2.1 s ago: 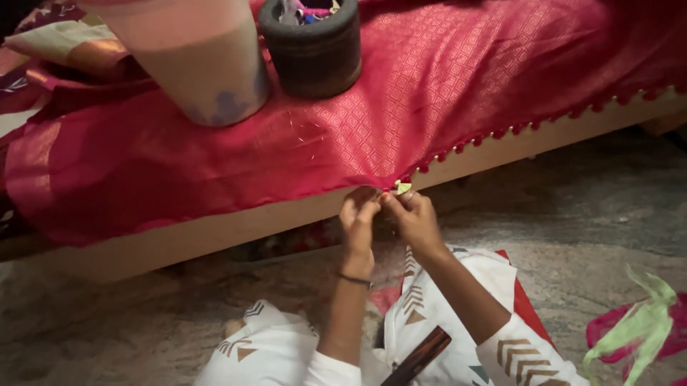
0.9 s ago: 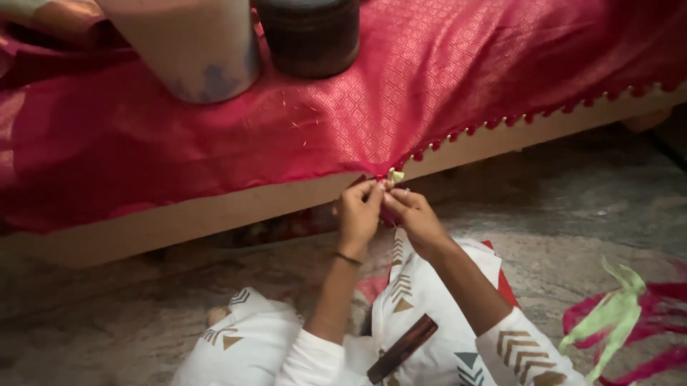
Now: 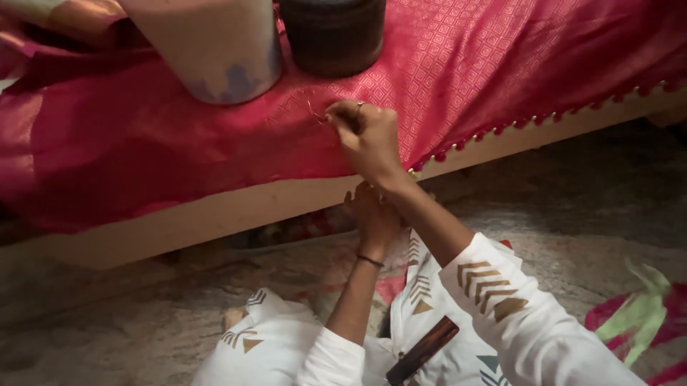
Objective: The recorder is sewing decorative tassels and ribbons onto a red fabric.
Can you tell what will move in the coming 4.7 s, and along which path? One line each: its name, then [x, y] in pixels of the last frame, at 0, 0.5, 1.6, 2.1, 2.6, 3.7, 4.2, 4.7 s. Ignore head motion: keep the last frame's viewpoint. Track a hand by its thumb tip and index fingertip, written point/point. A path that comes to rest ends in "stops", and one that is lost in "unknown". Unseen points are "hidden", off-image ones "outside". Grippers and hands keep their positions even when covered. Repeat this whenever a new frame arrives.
red patterned fabric: [354, 96] [351, 99] [336, 140] [323, 130] stops
translucent plastic tub: [213, 43] [213, 43] [213, 43] [213, 43] [208, 22] hidden [205, 48] [205, 48]
short gold thread piece: hidden hidden hidden hidden hidden hidden [204, 121] [265, 126]
left hand: [388, 196]/[381, 183] [389, 192]/[385, 183] [395, 183]/[394, 184] [332, 181]/[322, 197] outside unknown
right hand: [332, 114]/[326, 108] [326, 120]/[322, 115] [320, 104]/[324, 96] [318, 100]/[321, 96] [308, 80]/[309, 87] outside/[257, 18] [231, 134]/[213, 124] [268, 126]/[267, 123]

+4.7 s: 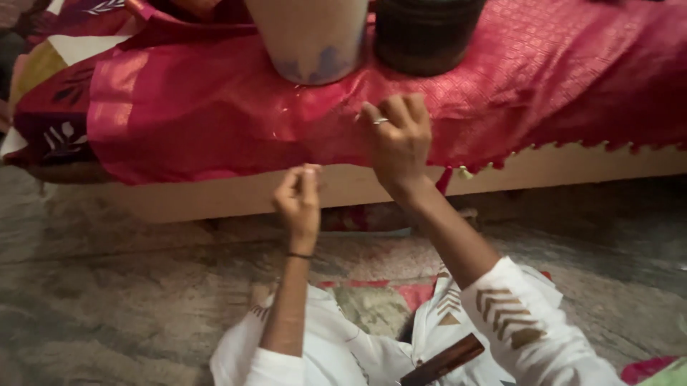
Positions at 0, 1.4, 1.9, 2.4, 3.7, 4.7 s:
red patterned fabric: [397, 91] [488, 124] [479, 122] [475, 123] [491, 125] [475, 128]
pink thread bundle with needle: [443, 180] [475, 205] [476, 206] [475, 207] [481, 216] hidden
short gold thread piece: [359, 116] hidden hidden hidden hidden [498, 175]
left hand: [308, 169]/[314, 168] [464, 175]/[468, 175] [465, 175]/[467, 176] [462, 181]/[466, 188] [467, 189]/[469, 190] [467, 191]/[467, 192]

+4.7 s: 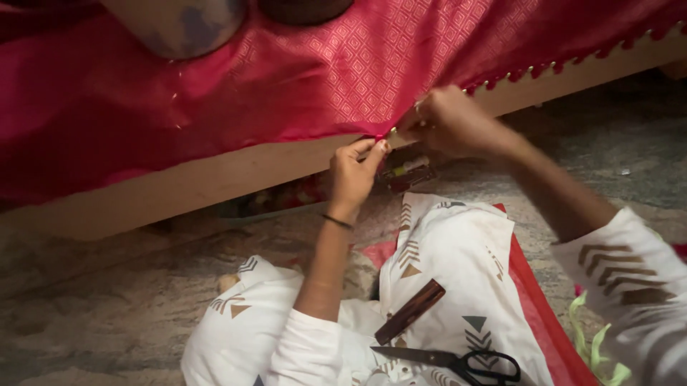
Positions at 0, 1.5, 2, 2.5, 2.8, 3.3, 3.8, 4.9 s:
red patterned fabric: [343, 75] [317, 71] [329, 76] [328, 67] [332, 72] [332, 71] [327, 66] [334, 73]
pink thread bundle with needle: hidden hidden hidden hidden [361, 146] [354, 154] [357, 151] [370, 160]
short gold thread piece: [404, 120] hidden [370, 140] [369, 139] [369, 139] [373, 135] [377, 130] [373, 137]
left hand: [382, 143]/[386, 144] [368, 154]/[364, 146] [365, 147]/[369, 148] [365, 149]/[363, 141] [363, 149]/[366, 149] [365, 144]/[361, 142] [367, 141]/[366, 144] [368, 136]/[365, 130]
right hand: [403, 131]/[397, 128] [351, 140]/[353, 134] [375, 150]/[372, 145] [350, 131]/[350, 130] [369, 151]/[367, 143] [381, 148]/[370, 133] [384, 127]/[381, 128] [387, 130]/[383, 133]

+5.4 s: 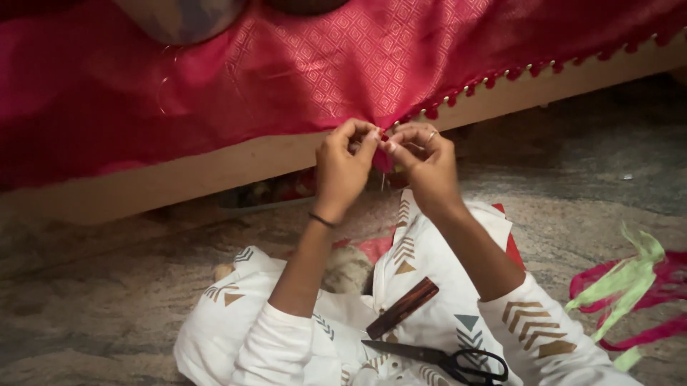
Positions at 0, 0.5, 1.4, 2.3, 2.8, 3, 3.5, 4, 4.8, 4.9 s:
pink thread bundle with needle: [382, 159] [386, 160] [382, 156] [382, 156] [387, 161] [383, 157] [382, 157] [391, 151] [381, 150] [377, 141]
left hand: [375, 132]/[375, 132] [379, 135]/[374, 133] [367, 131]/[363, 134] [361, 133]/[358, 140] [383, 138]/[380, 135] [376, 135]/[371, 135] [370, 133]/[368, 135] [368, 123]/[373, 129] [372, 138]/[365, 118] [380, 143]/[365, 124]
right hand: [391, 144]/[392, 141] [395, 137]/[393, 129] [402, 136]/[401, 134] [402, 136]/[401, 136] [397, 134]/[395, 128] [391, 134]/[390, 126] [394, 136]/[394, 131] [408, 122]/[409, 121] [403, 246]/[404, 244] [427, 313]/[428, 305]

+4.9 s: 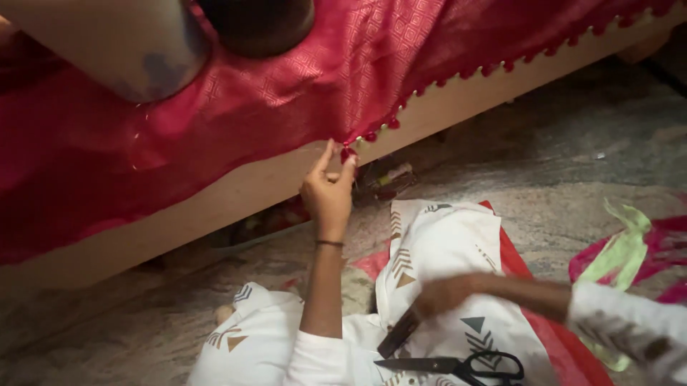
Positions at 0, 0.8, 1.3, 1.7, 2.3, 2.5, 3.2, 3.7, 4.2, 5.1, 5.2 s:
red patterned fabric: [306, 96] [323, 99] [311, 101] [314, 98] [314, 105] [319, 105] [322, 99] [320, 101] [311, 99] stops
black-handled scissors: [451, 366] [480, 341] [440, 224] [433, 212] [461, 208] [473, 173] [454, 162] [455, 168] [451, 165] [461, 362] [461, 362]
pink thread bundle with needle: [348, 157] [363, 158] [352, 176] [357, 182] [354, 160] [364, 176] [365, 192] [363, 194] [364, 190] [342, 216] [339, 218]
left hand: [351, 158]/[333, 142] [348, 157]/[349, 158] [334, 161]/[336, 164] [334, 160]/[335, 163] [344, 150]/[348, 146] [357, 153]/[367, 157] [359, 172]/[371, 174] [357, 173]/[370, 175] [358, 167]/[365, 167] [325, 206]/[331, 202] [318, 207]/[325, 201]
right hand: [430, 315]/[430, 307] [524, 367]/[515, 357] [467, 243]/[480, 259] [452, 235]/[470, 246] [486, 236]/[510, 242] [495, 218]/[520, 207] [485, 198]/[495, 167] [481, 205]/[484, 169] [490, 191]/[494, 173] [367, 249]/[364, 231] [372, 245]/[376, 249]

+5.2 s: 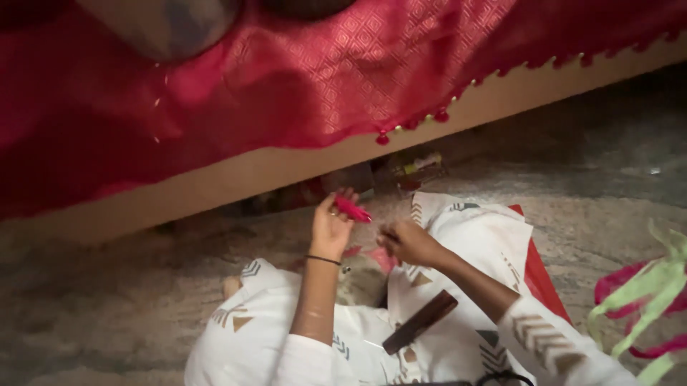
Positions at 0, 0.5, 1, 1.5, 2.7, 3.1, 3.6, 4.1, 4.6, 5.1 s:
red patterned fabric: [338, 77] [338, 77] [338, 77] [341, 75] [356, 71] stops
pink thread bundle with needle: [352, 209] [438, 265] [432, 245] stops
left hand: [331, 195]/[339, 189] [321, 184]/[325, 181] [345, 158]/[351, 146] [371, 144]/[378, 145] [392, 134]/[399, 131] [393, 134]/[394, 131] [392, 136]/[390, 127] [366, 138]/[381, 138] [381, 142]/[388, 137] [396, 135]/[405, 131]
right hand: [383, 241]/[386, 245] [498, 316]/[505, 312] [453, 149]/[452, 135] [390, 148]/[395, 133] [512, 74]/[503, 65] [472, 99]/[471, 101] [413, 146]/[414, 142] [542, 71]/[511, 80] [599, 42]/[584, 29] [601, 41]/[582, 28]

